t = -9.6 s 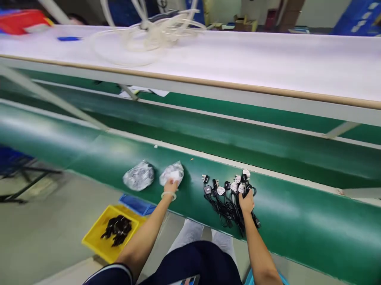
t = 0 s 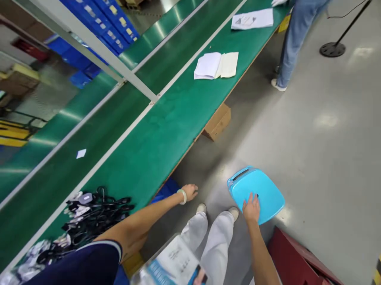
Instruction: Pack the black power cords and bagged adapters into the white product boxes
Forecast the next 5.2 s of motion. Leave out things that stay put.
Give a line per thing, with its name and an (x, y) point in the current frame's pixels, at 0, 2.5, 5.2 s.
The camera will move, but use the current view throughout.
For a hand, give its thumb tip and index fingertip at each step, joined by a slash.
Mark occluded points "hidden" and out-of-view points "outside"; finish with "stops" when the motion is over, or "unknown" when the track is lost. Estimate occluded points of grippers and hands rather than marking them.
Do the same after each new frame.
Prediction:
light blue plastic stool: (257, 194) (254, 186) hidden
brown cardboard box: (217, 121) (235, 143) hidden
flat cardboard sheet: hidden (231, 149) (212, 113)
left hand: (200, 189)/(199, 187) (252, 154)/(251, 156) (187, 133)/(184, 132)
right hand: (246, 203)/(252, 195) (251, 195)/(256, 187) unknown

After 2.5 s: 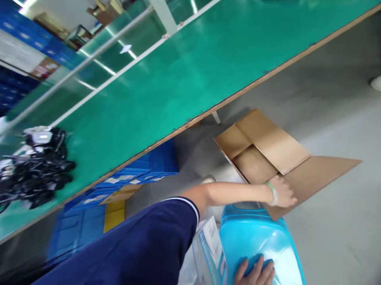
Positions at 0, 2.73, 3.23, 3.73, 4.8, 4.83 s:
light blue plastic stool: (261, 249) hidden hidden outside hidden hidden
brown cardboard box: (268, 162) hidden (289, 152) stops
flat cardboard sheet: (255, 165) (254, 69) (228, 82) (229, 68) stops
left hand: (289, 196)/(283, 195) (136, 91)/(143, 88) (147, 39)/(148, 43) (150, 74)/(145, 47) (172, 76)/(173, 48) (171, 76)/(174, 49)

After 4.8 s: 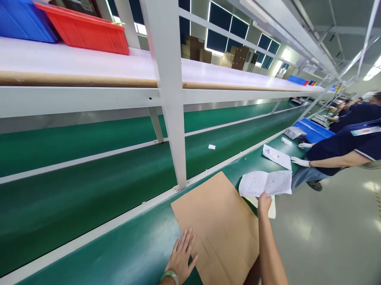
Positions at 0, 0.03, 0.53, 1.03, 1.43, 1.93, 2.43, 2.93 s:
stapled white and yellow papers: (265, 187) (268, 189) outside hidden hidden hidden hidden hidden
left hand: (194, 252)/(197, 233) (194, 252)/(197, 233) outside/(180, 261) unknown
right hand: (266, 190)/(263, 191) (268, 192)/(265, 192) outside/(241, 284) unknown

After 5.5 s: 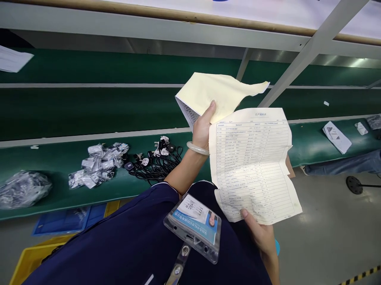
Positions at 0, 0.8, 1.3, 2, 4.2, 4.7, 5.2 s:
left hand: (212, 99)/(220, 93) (212, 98)/(221, 92) (211, 96)/(219, 89) (206, 94)/(215, 87) (207, 97)/(219, 94) (205, 95)/(213, 90) (206, 95)/(214, 90)
right hand: (243, 210)/(244, 191) (244, 209)/(244, 192) (244, 210)/(242, 194) (243, 210)/(241, 194) (243, 209)/(232, 206) stops

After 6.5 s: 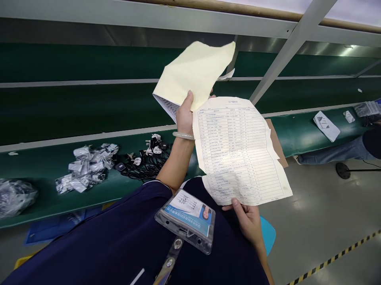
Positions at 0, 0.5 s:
stapled white and yellow papers: (225, 131) (219, 126)
left hand: (190, 87)/(197, 81) (189, 89)/(185, 80)

